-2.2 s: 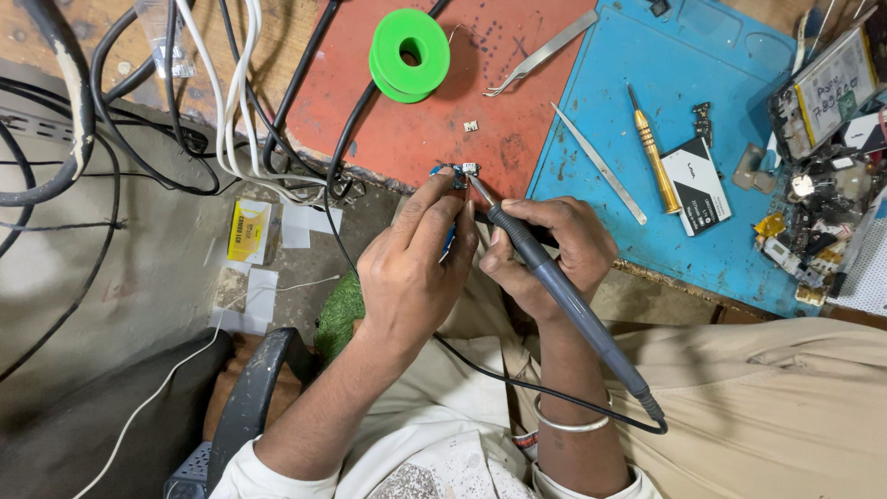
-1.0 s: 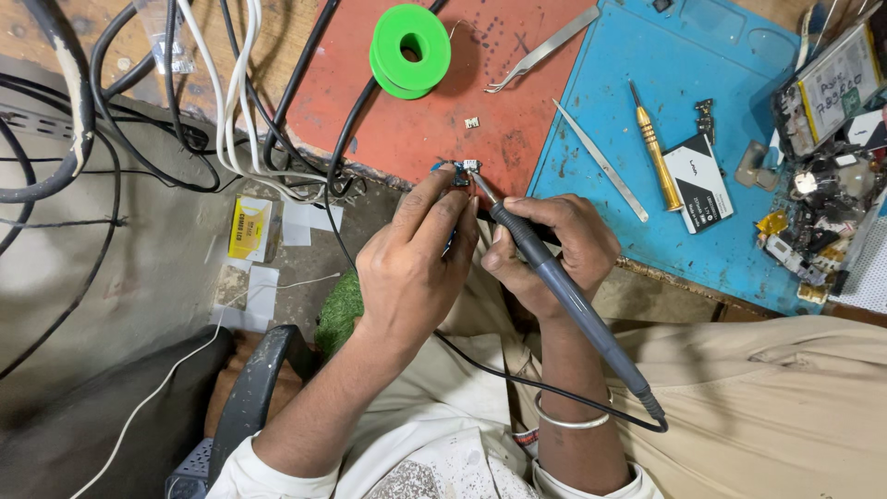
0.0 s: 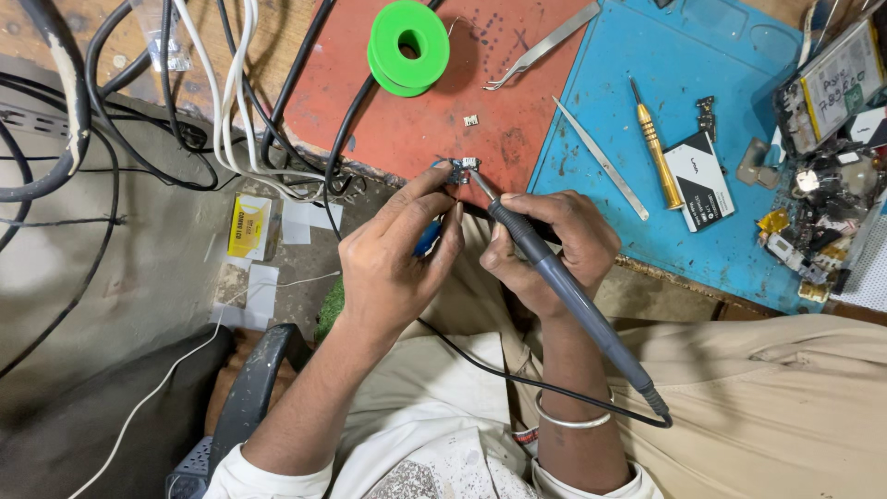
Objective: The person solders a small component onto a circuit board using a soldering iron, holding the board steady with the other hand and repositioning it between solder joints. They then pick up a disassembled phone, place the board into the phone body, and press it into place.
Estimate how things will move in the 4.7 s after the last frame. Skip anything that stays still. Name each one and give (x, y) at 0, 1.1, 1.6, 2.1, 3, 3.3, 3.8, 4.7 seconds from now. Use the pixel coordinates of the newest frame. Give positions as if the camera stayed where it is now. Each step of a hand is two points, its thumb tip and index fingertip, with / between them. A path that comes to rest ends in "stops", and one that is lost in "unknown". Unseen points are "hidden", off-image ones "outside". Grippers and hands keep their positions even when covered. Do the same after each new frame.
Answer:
gray soldering iron: (570, 290) (596, 289) (581, 284) (569, 281) (636, 279) (634, 280) (634, 288) (628, 293)
blue desoldering wick spool: (428, 238) (326, 180) (303, 58) stops
left hand: (457, 213)/(447, 203) (359, 135)/(341, 132) (337, 68)/(306, 22) (434, 203)/(432, 150) (454, 199)/(449, 161) stops
right hand: (495, 228)/(513, 201) (519, 231)/(547, 195) (517, 225)/(542, 191) (504, 228)/(543, 193) (505, 221)/(536, 190) (502, 224)/(531, 190) (502, 222)/(530, 191) (505, 223)/(526, 195)

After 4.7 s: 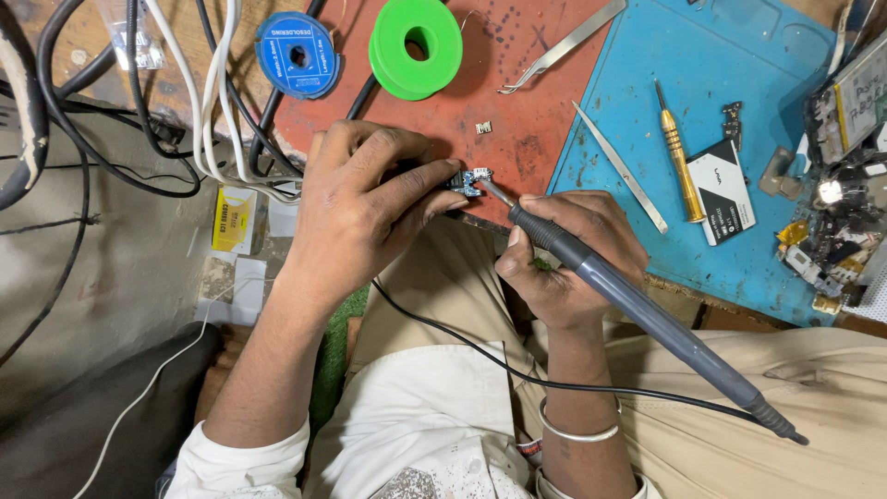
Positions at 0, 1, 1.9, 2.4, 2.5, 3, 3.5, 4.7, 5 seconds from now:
gray soldering iron: (639, 305) (645, 304) (659, 302) (640, 344) (658, 360) (672, 384) (676, 327) (644, 300) (619, 311)
small blue circuit board: (466, 180) (464, 181) (467, 180) (516, 264) (523, 284) (528, 312) (497, 237) (472, 187) (471, 187)
left hand: (456, 204)/(453, 163) (458, 206)/(453, 163) (458, 207)/(451, 166) (494, 302)/(488, 236) (493, 322)/(492, 253) (497, 360)/(497, 280) (493, 271)/(480, 211) (480, 217)/(461, 181) (481, 218)/(459, 184)
right hand: (510, 228)/(533, 200) (514, 228)/(539, 200) (525, 237)/(557, 199) (563, 288)/(653, 256) (576, 302)/(678, 274) (591, 328)/(694, 306) (637, 293)/(721, 211) (548, 215)/(568, 208) (534, 225)/(562, 212)

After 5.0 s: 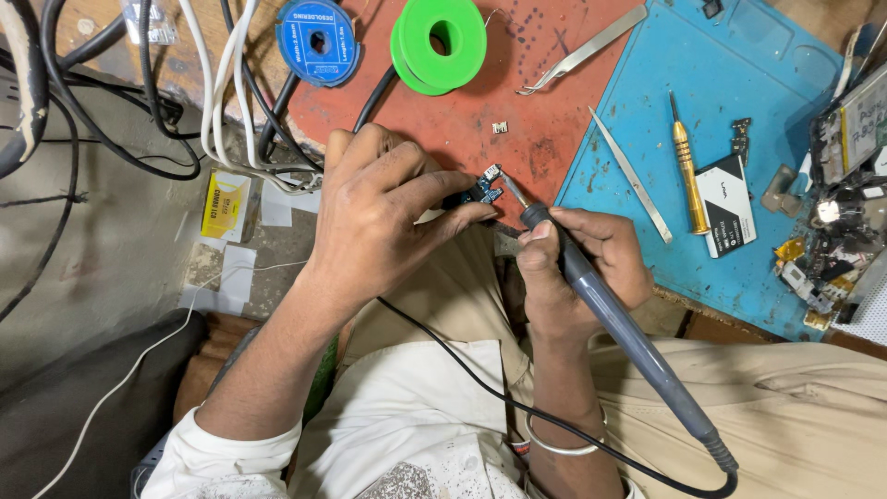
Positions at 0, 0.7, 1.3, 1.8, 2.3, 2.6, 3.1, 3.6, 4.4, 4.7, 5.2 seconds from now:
gray soldering iron: (617, 317) (617, 319) (646, 313) (639, 308) (608, 331) (604, 332) (611, 330) (630, 295) (579, 287) (576, 288) (628, 320)
small blue circuit board: (478, 187) (480, 187) (480, 189) (480, 188) (478, 186) (478, 187) (479, 187) (484, 190) (490, 203) (489, 202) (482, 183)
right hand: (538, 228)/(565, 217) (544, 224)/(564, 218) (554, 220)/(574, 213) (545, 219)/(566, 213) (526, 248)/(560, 226) (513, 247)/(547, 226) (519, 239)/(548, 220) (602, 219)/(622, 201) (523, 218)/(557, 215) (520, 216)/(555, 212) (546, 233)/(574, 210)

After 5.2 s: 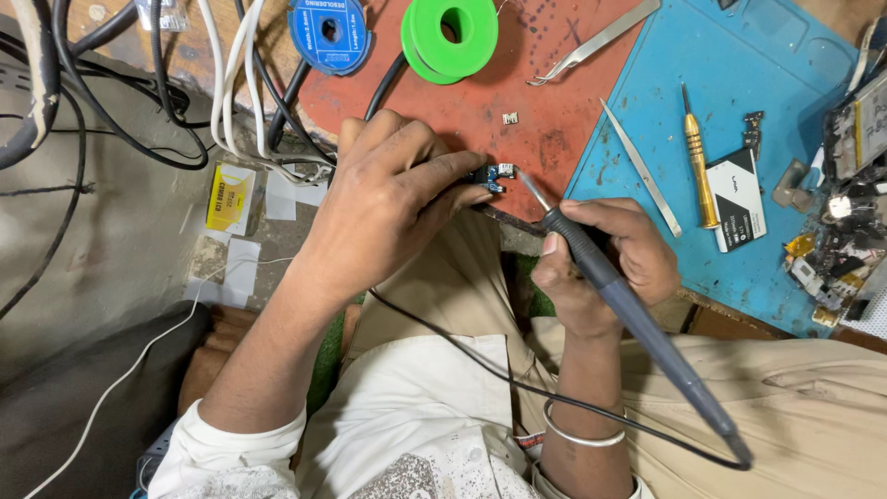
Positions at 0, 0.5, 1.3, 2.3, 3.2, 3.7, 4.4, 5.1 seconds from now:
gray soldering iron: (635, 315) (641, 318) (633, 318) (632, 320) (638, 320) (627, 302) (684, 273) (682, 281)
right hand: (552, 227)/(581, 205) (529, 228)/(559, 200) (528, 227)/(552, 201) (529, 227)/(551, 203) (528, 236)/(554, 206) (549, 222)/(584, 198) (543, 207)/(574, 182) (538, 212)/(569, 185)

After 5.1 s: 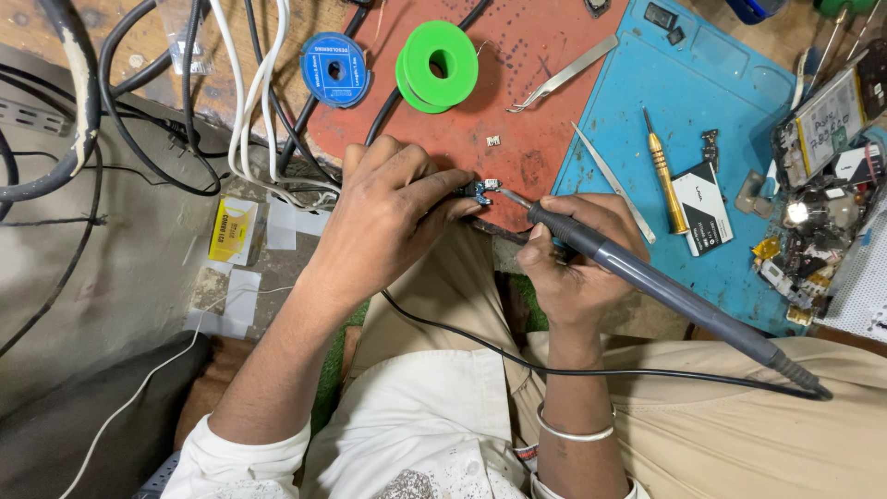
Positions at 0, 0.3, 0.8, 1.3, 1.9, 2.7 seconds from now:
gray soldering iron: (663, 286) (662, 288) (660, 293) (660, 296) (649, 296) (596, 287)
small blue circuit board: (478, 190) (478, 190) (477, 190) (476, 190) (479, 191) (476, 131)
left hand: (469, 212)/(469, 180) (472, 212)/(467, 178) (471, 215)/(469, 182) (472, 215)/(469, 182) (476, 218)/(469, 185) (474, 194)/(462, 129)
right hand: (525, 227)/(553, 201) (524, 228)/(551, 201) (524, 229)/(553, 205) (523, 231)/(551, 202) (515, 232)/(543, 202) (570, 213)/(600, 202)

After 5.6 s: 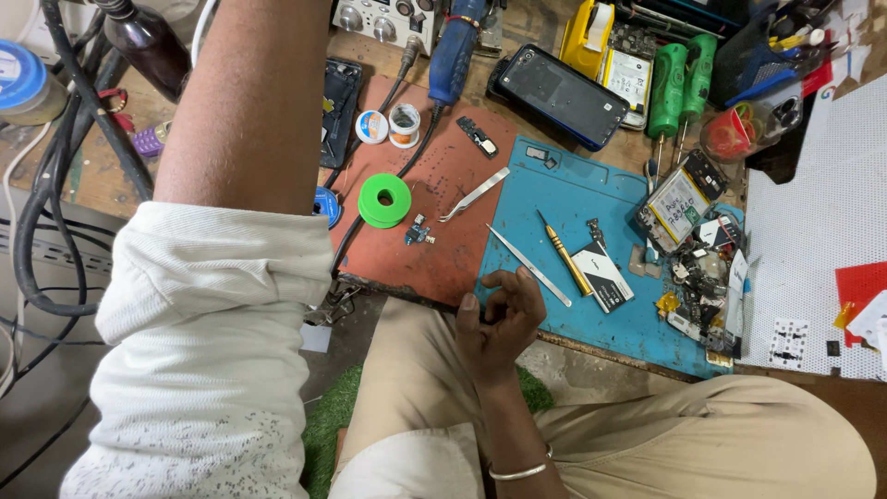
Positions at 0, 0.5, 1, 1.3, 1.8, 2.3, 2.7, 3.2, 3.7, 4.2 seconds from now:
disassembled phone with exposed battery: (679, 202) (679, 202) (685, 192) (684, 186) (686, 177) (750, 163) (736, 152) (482, 265) (486, 281) (481, 259)
right hand: (471, 295)/(521, 273) (473, 293)/(521, 270) (644, 196)/(723, 207) (633, 192)/(748, 194) (644, 192)/(756, 185) (720, 185)/(733, 196) (738, 186)/(748, 181) (518, 296)/(513, 273) (515, 310)/(497, 289) (502, 294)/(488, 263)

